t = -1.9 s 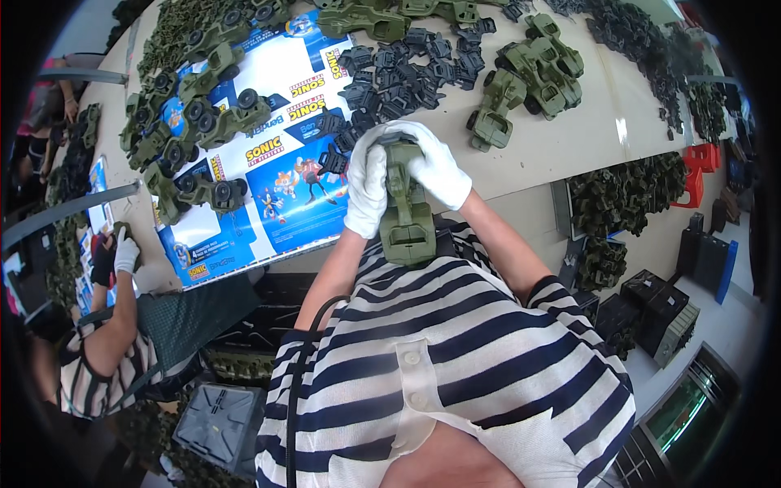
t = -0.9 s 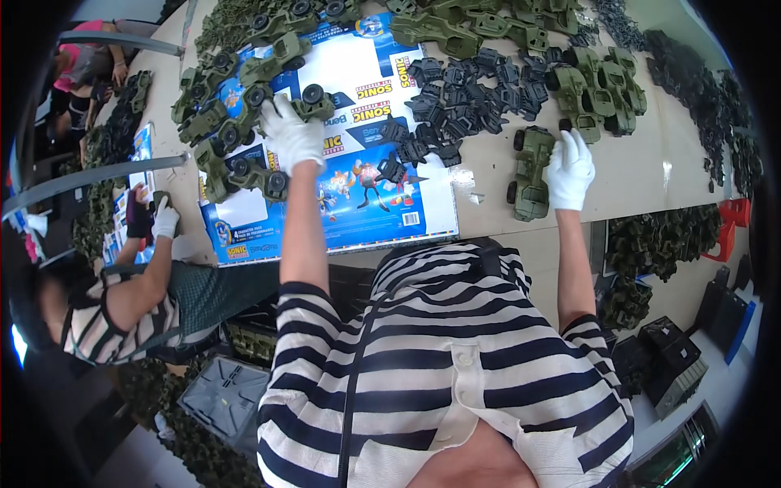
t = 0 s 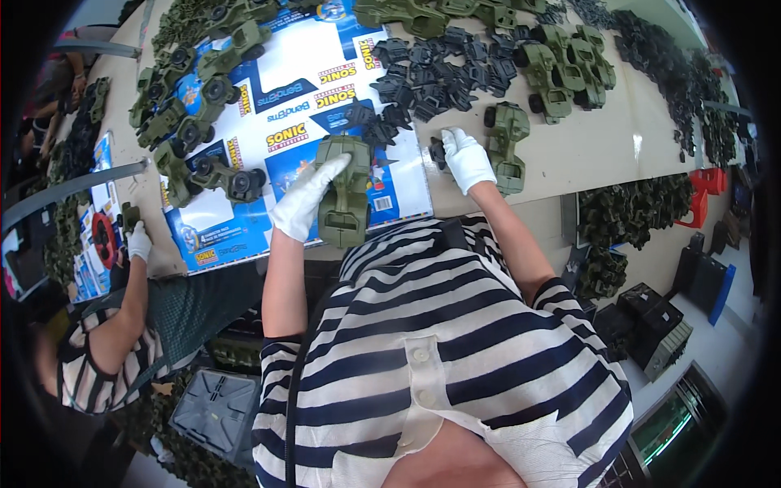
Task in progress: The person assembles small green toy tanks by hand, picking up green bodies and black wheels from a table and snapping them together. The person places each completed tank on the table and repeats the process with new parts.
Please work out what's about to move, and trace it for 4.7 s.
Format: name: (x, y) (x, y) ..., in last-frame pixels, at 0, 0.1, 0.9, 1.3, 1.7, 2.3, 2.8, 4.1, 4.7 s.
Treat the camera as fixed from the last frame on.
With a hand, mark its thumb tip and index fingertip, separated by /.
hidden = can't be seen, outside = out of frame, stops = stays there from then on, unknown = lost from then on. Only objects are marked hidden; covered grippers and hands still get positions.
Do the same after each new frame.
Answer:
green toy jeep: (344, 189) (352, 191) (398, 210) (405, 216) (407, 216) (420, 210) (456, 182) (549, 128) (544, 123)
black plastic bumper: (437, 152) (437, 151) (420, 142) (428, 142) (431, 145) (415, 140) hidden hidden hidden
left hand: (345, 156)/(349, 149) (342, 151)/(352, 147) (414, 191)/(414, 162) (418, 194)/(422, 166) (419, 195)/(424, 166) (403, 161)/(402, 132) (461, 174)/(446, 147) (496, 147)/(481, 135) (320, 49)/(301, 42)
right hand: (446, 135)/(448, 134) (449, 137)/(452, 134) (438, 139)/(410, 131) (449, 147)/(415, 134) (450, 148)/(419, 139) (418, 171)/(423, 129) (463, 141)/(475, 125) (502, 111)/(510, 90) (436, 115)/(439, 109)

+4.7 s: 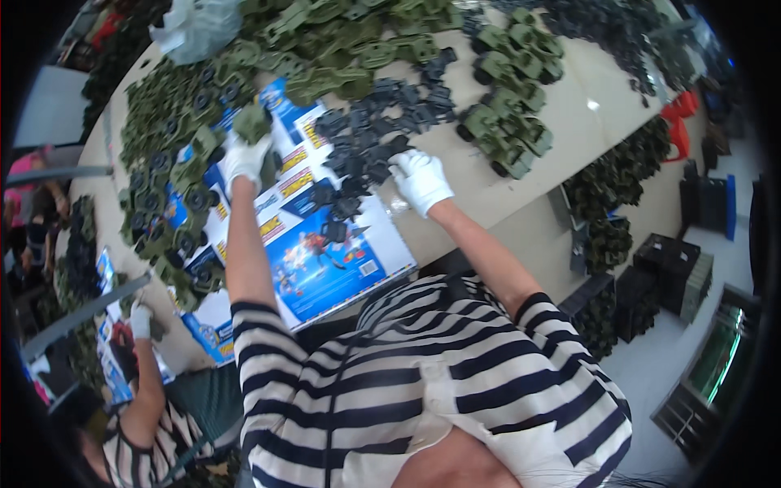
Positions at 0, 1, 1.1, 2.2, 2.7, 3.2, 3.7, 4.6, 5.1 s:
green toy jeep: (256, 140) (357, 235) (361, 238) (414, 251) (417, 257) (423, 256) (435, 235) (470, 182) (470, 182)
black plastic bumper: hidden hidden hidden (422, 181) (417, 183) (399, 191) (417, 171) (439, 158) (439, 158)
left hand: (271, 137)/(253, 133) (357, 237)/(347, 215) (366, 236)/(355, 212) (425, 241)/(404, 194) (430, 242)/(410, 197) (413, 233)/(374, 179) (412, 184)/(407, 175) (382, 249)/(380, 251) (377, 246)/(376, 247)
right hand: (392, 170)/(394, 163) (422, 181)/(428, 161) (426, 186)/(431, 162) (437, 179)/(411, 168) (441, 184)/(409, 180) (419, 190)/(396, 183) (427, 180)/(426, 168) (464, 32)/(464, 26) (473, 38)/(469, 34)

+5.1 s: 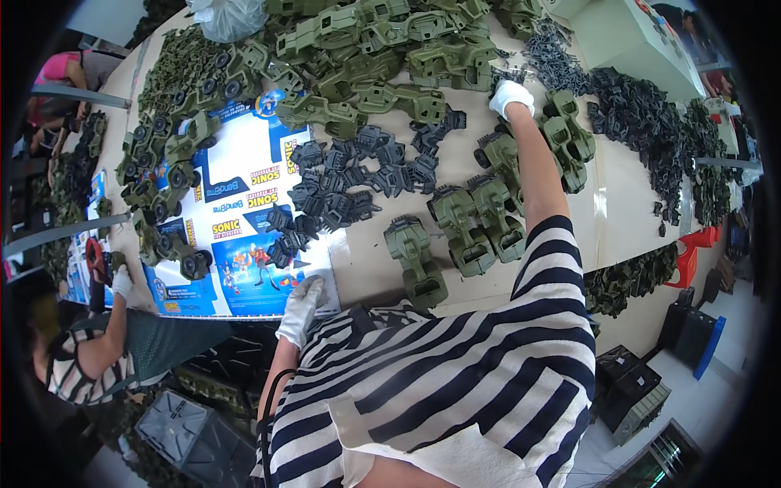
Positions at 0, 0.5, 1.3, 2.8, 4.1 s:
green toy jeep: (184, 256) (184, 256) (184, 256) (190, 242) (241, 277)
left hand: (317, 280)/(320, 279) (303, 285)/(306, 282) (296, 270)/(299, 264) (218, 252)/(185, 239) (220, 259)/(191, 286)
right hand: (499, 102)/(499, 95) (464, 134)/(466, 102) (367, 127)/(403, 108) (350, 80)/(378, 58) (375, 167)/(402, 145)

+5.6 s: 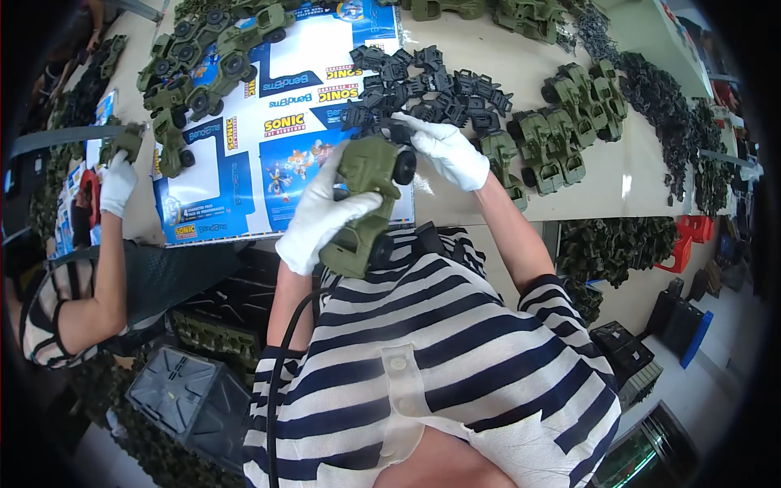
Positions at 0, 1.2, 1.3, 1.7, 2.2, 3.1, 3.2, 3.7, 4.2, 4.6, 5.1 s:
green toy jeep: (504, 168) (504, 168) (504, 168) (504, 168) (510, 162) (558, 138) stops
green toy jeep: (364, 205) (385, 199) (386, 200) (413, 198) (476, 200) (532, 159) stops
green toy jeep: hidden hidden hidden hidden hidden (194, 102) (194, 102) (222, 116) (295, 200) (298, 197) (335, 202)
black plastic bumper: (397, 131) (379, 133) (380, 137) (413, 135) (474, 157) hidden hidden hidden hidden hidden hidden
black plastic bumper: hidden hidden hidden hidden hidden hidden hidden hidden (355, 147) (415, 168) (413, 166)
left hand: (374, 198)/(347, 144) (387, 186)/(365, 123) (390, 181)/(370, 129) (417, 163)/(407, 139) (479, 210)/(467, 176) (314, 131)/(302, 128) (240, 124)/(206, 118) (218, 127)/(222, 96) (280, 189)/(250, 164) (312, 194)/(293, 171) (352, 197)/(344, 158)
right hand: (412, 139)/(393, 121) (393, 137)/(375, 126) (388, 158)/(381, 135) (429, 146)/(426, 137) (495, 192)/(523, 164) (454, 106)/(483, 91) (452, 100)/(482, 89) (420, 140)/(433, 117) (353, 167)/(352, 153) (419, 187)/(423, 157) (417, 176)/(414, 153)

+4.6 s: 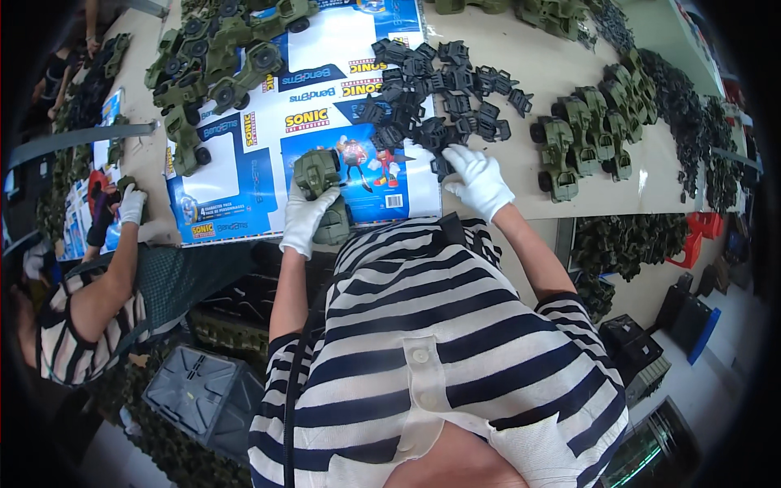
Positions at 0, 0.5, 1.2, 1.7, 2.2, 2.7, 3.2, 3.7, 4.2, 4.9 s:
green toy jeep: (322, 193) (367, 200) (406, 208) (401, 207) (414, 202) (450, 202) (517, 180) stops
green toy jeep: (246, 76) (246, 76) (246, 76) (246, 76) (246, 76) (246, 76) (246, 76) (272, 96) (285, 119) (304, 185)
black plastic bumper: (442, 165) (442, 163) (432, 140) (428, 138) (410, 135) (461, 141) hidden hidden hidden hidden
left hand: (337, 191)/(316, 167) (385, 196)/(374, 155) (424, 205)/(416, 172) (419, 199)/(413, 167) (412, 180)/(394, 125) (462, 160)/(453, 135) (307, 114)/(299, 113) (281, 132)/(267, 106) (297, 128)/(275, 91) (319, 178)/(301, 150)
right hand: (446, 183)/(450, 153) (447, 174)/(442, 150) (456, 149)/(429, 134) (448, 148)/(423, 132) (419, 157)/(414, 120) (476, 153)/(473, 139) (541, 150)/(545, 138) (468, 152)/(472, 135) (403, 155)/(409, 140) (408, 180)/(389, 174)

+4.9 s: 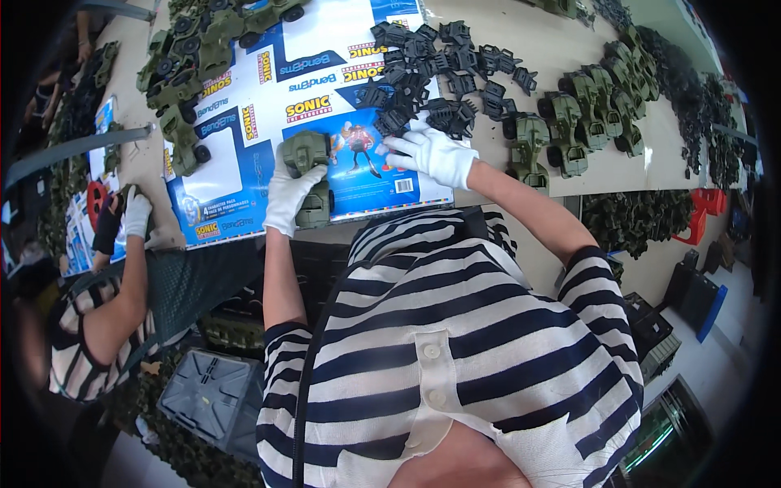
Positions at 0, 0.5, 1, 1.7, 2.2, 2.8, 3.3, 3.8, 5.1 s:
green toy jeep: (309, 177) (329, 194) (338, 194) (391, 203) (413, 185) (419, 189) (486, 144) (526, 169) (555, 91)
black plastic bumper: hidden (409, 153) (412, 157) (424, 136) (428, 115) (416, 122) hidden hidden hidden
left hand: (324, 168)/(303, 141) (345, 186)/(322, 156) (357, 186)/(337, 153) (413, 198)/(404, 163) (437, 177)/(406, 126) (416, 151)/(405, 116) (353, 124)/(349, 112) (219, 147)/(215, 144) (324, 104)/(308, 78)
right hand: (416, 163)/(395, 159) (418, 172)/(413, 157) (415, 170)/(419, 139) (442, 146)/(416, 126) (447, 105)/(414, 113) (418, 155)/(422, 115) (506, 92)/(502, 80) (583, 91)/(584, 82) (536, 108)/(547, 81)

